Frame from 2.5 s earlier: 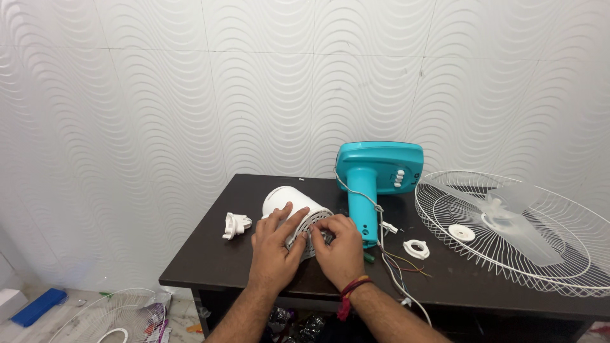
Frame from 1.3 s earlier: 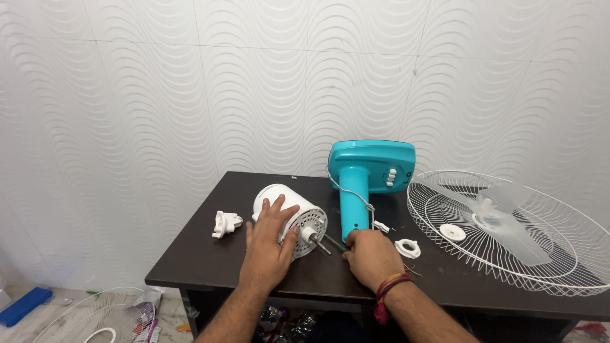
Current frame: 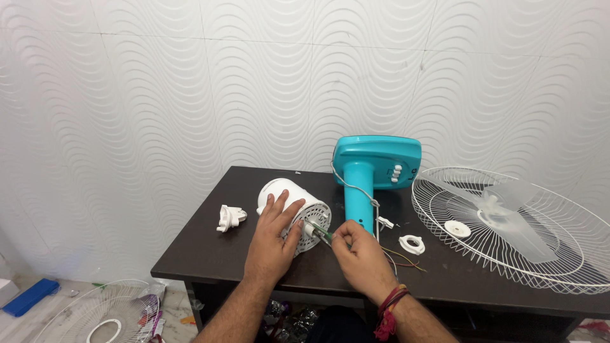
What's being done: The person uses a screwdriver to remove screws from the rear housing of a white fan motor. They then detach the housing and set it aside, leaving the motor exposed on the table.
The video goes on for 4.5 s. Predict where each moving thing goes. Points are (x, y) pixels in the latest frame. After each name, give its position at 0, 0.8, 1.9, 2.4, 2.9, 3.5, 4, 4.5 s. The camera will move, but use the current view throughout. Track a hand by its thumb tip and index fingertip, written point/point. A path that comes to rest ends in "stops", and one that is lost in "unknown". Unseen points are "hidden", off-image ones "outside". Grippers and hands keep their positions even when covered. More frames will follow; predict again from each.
right hand: (333, 239)/(335, 244) (335, 241)/(338, 243) (323, 233)/(327, 224) (326, 233)/(321, 229) (327, 230)/(326, 225) (327, 230)/(327, 228) (331, 227)/(331, 225) (334, 230)/(333, 226)

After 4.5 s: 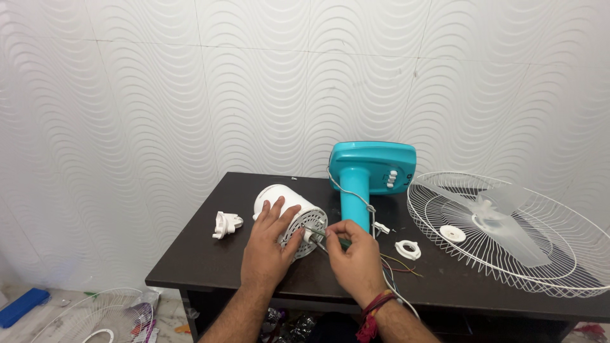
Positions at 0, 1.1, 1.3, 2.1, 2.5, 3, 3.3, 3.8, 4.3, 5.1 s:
green-handled screwdriver: (335, 239) (339, 240) (332, 237) (334, 245) (335, 244) (353, 235) (341, 246) hidden hidden hidden
right hand: (330, 235)/(329, 232) (332, 237)/(329, 231) (340, 229)/(334, 239) (328, 243)/(330, 240) (331, 237)/(329, 239) (349, 236)/(348, 229) (334, 250)/(334, 236) (332, 227)/(328, 224) (307, 224)/(307, 219) (307, 223)/(309, 219)

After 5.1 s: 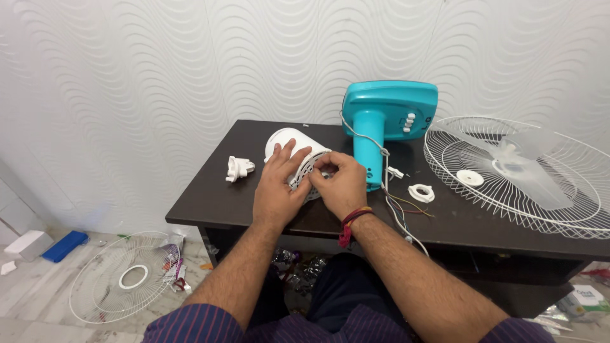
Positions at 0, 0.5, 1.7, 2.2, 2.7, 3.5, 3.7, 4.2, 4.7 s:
white fan motor: (298, 160) (297, 159) (298, 162) (302, 198) (305, 177) stops
left hand: (309, 178)/(308, 149) (309, 175)/(309, 146) (311, 177)/(311, 148) (313, 222)/(313, 189) (316, 195)/(317, 169) stops
right hand: (314, 170)/(316, 167) (315, 168)/(318, 166) (316, 171)/(318, 166) (322, 209)/(324, 204) (326, 187)/(330, 183) (323, 188)/(328, 183) (323, 191)/(327, 186) stops

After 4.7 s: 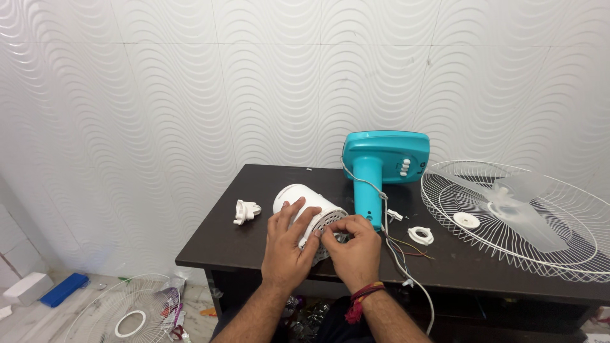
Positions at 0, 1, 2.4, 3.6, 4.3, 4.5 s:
right hand: (327, 229)/(330, 230) (323, 227)/(330, 228) (327, 228)/(331, 228) (331, 229)/(333, 223) (424, 230)/(425, 225) (421, 232)/(422, 228)

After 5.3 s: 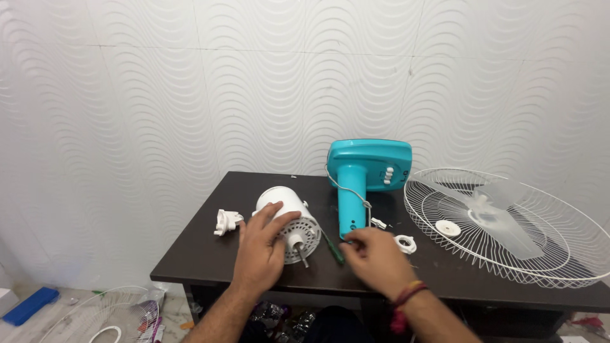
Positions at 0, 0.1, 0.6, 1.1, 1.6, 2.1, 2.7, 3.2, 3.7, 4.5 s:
left hand: (280, 239)/(296, 216) (278, 236)/(295, 216) (298, 229)/(297, 213) stops
right hand: (343, 248)/(347, 241) (327, 254)/(341, 249) (335, 253)/(338, 253) (331, 263)/(336, 262) (329, 262)/(328, 249) (327, 244)/(314, 249) (320, 248)/(316, 240) (325, 245)/(318, 252) (318, 251)/(320, 249) (319, 244)/(308, 244)

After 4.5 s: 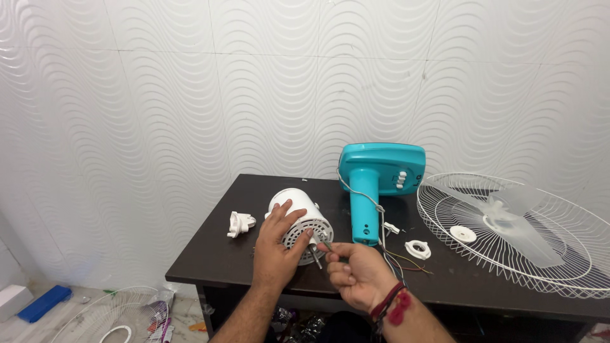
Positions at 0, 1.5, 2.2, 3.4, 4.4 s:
green-handled screwdriver: (335, 252) (335, 254) (341, 251) (346, 259) (345, 251)
right hand: (332, 248)/(321, 248) (336, 250)/(327, 253) (344, 247)/(335, 257) (336, 248)/(331, 251) (340, 251)/(336, 249)

